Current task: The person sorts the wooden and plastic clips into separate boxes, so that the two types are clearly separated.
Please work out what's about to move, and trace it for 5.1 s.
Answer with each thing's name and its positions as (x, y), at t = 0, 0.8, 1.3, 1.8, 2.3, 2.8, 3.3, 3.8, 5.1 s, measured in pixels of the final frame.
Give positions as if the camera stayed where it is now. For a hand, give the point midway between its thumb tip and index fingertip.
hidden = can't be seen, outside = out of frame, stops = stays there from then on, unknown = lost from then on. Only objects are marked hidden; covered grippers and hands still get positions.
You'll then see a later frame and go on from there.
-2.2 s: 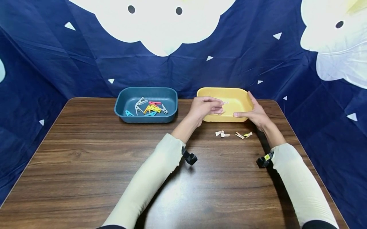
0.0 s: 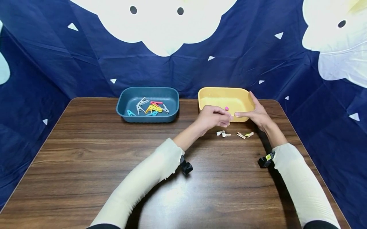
wooden clip with white decoration: (221, 132) (221, 132) (221, 132) (221, 132) (220, 132) (219, 131) (221, 122) (218, 106) hidden
left hand: (228, 118) (215, 134) (215, 135) (216, 135) (215, 135) (212, 134) (214, 124) (213, 108) (222, 103)

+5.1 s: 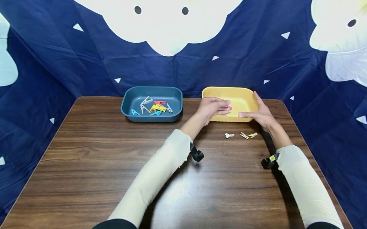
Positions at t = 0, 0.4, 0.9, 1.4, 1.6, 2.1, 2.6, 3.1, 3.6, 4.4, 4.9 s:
wooden clip with white decoration: (229, 135) (229, 135) (229, 135) (229, 135) (229, 135) (230, 136) (230, 136) (229, 132) (232, 125) (235, 111) (232, 99)
left hand: (226, 103) (230, 111) (230, 128) (224, 138) (223, 139) (225, 139) (225, 139) (224, 134) (226, 126) (230, 112) (228, 102)

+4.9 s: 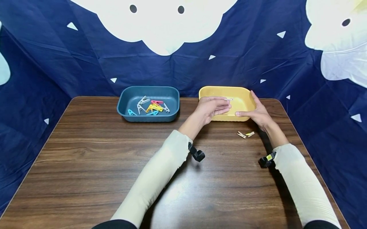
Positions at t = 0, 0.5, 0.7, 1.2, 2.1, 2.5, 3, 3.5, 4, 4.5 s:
wooden clip with white decoration: (229, 99) hidden hidden hidden (221, 106) stops
left hand: (225, 101) (221, 96) (222, 99) (226, 105) (226, 130) (226, 131) (232, 134) (235, 135) stops

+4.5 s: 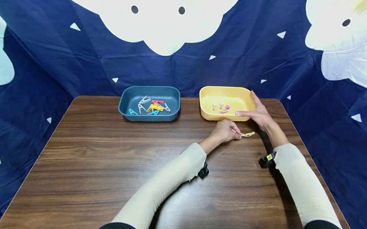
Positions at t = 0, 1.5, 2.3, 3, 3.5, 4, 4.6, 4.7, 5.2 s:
wooden clip with reddish decoration: (242, 134) (241, 118) (230, 91) hidden hidden (221, 101) stops
left hand: (236, 137) (234, 118) (225, 93) (222, 91) (230, 101) (241, 125) (243, 135) stops

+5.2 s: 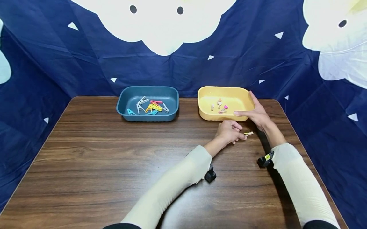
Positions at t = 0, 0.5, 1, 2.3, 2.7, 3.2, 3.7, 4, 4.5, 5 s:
wooden clip with yellow decoration: (249, 134) (249, 134) (249, 134) (241, 132) (240, 134) (236, 128) (237, 117) (234, 107) (230, 99) (230, 93)
left hand: (241, 135) (244, 136) (245, 137) (235, 133) (234, 135) (229, 128) (229, 118) (228, 109) (224, 100) (225, 94)

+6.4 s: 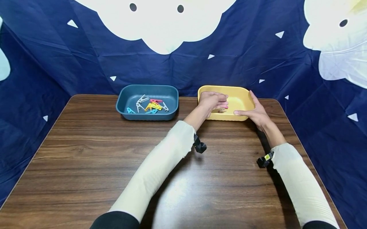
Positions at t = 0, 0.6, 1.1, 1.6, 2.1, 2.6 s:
left hand: (224, 97) (221, 96) (220, 95) (215, 94) (208, 93) (203, 91)

